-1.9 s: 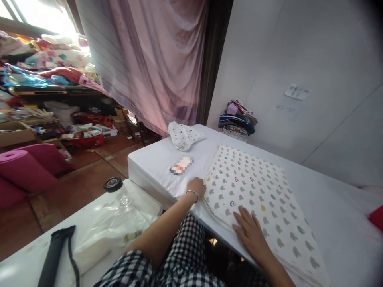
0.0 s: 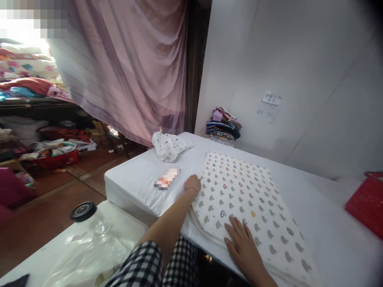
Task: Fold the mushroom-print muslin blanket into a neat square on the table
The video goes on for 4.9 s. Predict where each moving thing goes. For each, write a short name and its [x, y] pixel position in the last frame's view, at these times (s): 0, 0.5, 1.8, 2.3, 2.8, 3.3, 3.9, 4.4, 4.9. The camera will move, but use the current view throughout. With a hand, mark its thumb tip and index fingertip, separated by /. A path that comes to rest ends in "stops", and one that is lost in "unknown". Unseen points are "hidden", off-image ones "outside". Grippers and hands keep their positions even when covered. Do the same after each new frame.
mushroom-print muslin blanket: [242, 200] [243, 199] [236, 189] [242, 193] [240, 191] stops
right hand: [228, 241]/[224, 224] [227, 239]/[224, 224] [318, 273]/[319, 276] [320, 274]/[318, 275] [303, 278]/[295, 271] [307, 277]/[297, 270] [313, 279]/[301, 272] [316, 283]/[305, 275] outside/[303, 274]

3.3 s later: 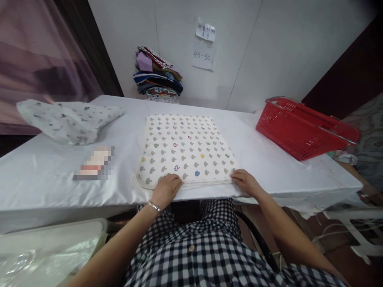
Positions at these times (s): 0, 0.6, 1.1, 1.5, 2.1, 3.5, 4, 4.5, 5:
left hand: [183, 183]/[182, 184] [182, 179]/[180, 183] [181, 179]/[180, 183] [179, 183]/[183, 182] [183, 186]/[183, 184] [179, 191]/[179, 190] [163, 193]/[165, 192] [158, 176]/[158, 171] [156, 166]/[146, 158]
right hand: [234, 178]/[230, 178] [237, 177]/[232, 177] [238, 178]/[233, 178] [238, 180]/[232, 178] [237, 179]/[232, 179] [243, 188]/[236, 182] [229, 193]/[225, 185] [223, 185]/[220, 178] [221, 176]/[218, 167]

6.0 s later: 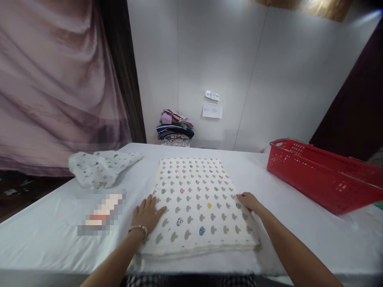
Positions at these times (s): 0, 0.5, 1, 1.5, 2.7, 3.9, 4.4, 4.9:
right hand: [236, 195]/[239, 199] [247, 211]/[250, 216] [250, 227]/[257, 233] [250, 235]/[262, 245] [251, 239]/[261, 246] [252, 245]/[263, 251] unknown

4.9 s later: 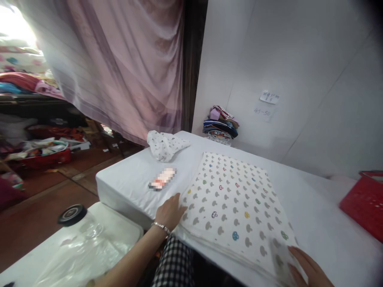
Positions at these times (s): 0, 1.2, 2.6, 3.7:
mushroom-print muslin blanket: [236, 200] [231, 193] [231, 188] [229, 194]
left hand: [186, 207]/[182, 194] [201, 162]/[200, 163] [210, 157]/[208, 154] [202, 171]/[199, 166]

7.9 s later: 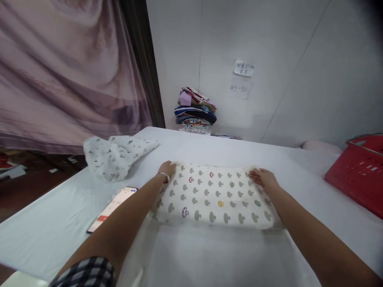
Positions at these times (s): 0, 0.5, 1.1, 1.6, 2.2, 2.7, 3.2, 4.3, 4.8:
mushroom-print muslin blanket: [214, 196] [215, 195] [214, 194] [216, 196] [216, 196] [265, 226] [276, 243] [263, 252] [266, 254]
left hand: [173, 165]/[174, 167] [180, 166]/[175, 160] [195, 195]/[191, 180] [183, 201]/[177, 187] [168, 191]/[164, 191] [217, 247]/[211, 243] [209, 248]/[206, 244] [207, 275]/[214, 264] outside
right hand: [253, 170]/[255, 170] [247, 174]/[251, 164] [235, 189]/[234, 180] [255, 203]/[252, 192] [271, 203]/[273, 210] [342, 232]/[348, 231] [226, 248]/[222, 231] [207, 247]/[207, 235] [227, 261]/[226, 244]

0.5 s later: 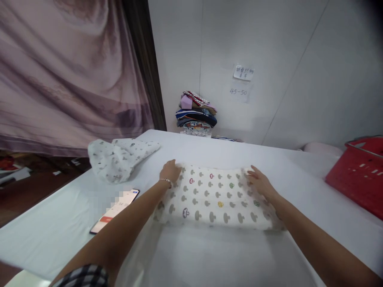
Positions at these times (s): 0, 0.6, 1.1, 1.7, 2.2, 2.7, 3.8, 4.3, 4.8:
mushroom-print muslin blanket: [215, 197] [214, 195] [216, 198] [217, 197] [265, 227] [275, 243] [262, 252] [265, 254] [267, 244]
left hand: [181, 168]/[176, 161] [195, 196]/[191, 182] [184, 202]/[178, 188] [169, 193]/[165, 193] [216, 248]/[211, 244] [209, 248]/[206, 245] [207, 275]/[214, 265] outside outside
right hand: [247, 175]/[251, 166] [235, 190]/[235, 181] [255, 205]/[252, 194] [271, 205]/[272, 211] [343, 234]/[350, 234] [226, 248]/[221, 232] [207, 248]/[207, 237] [226, 262]/[226, 245] [250, 261]/[251, 239]

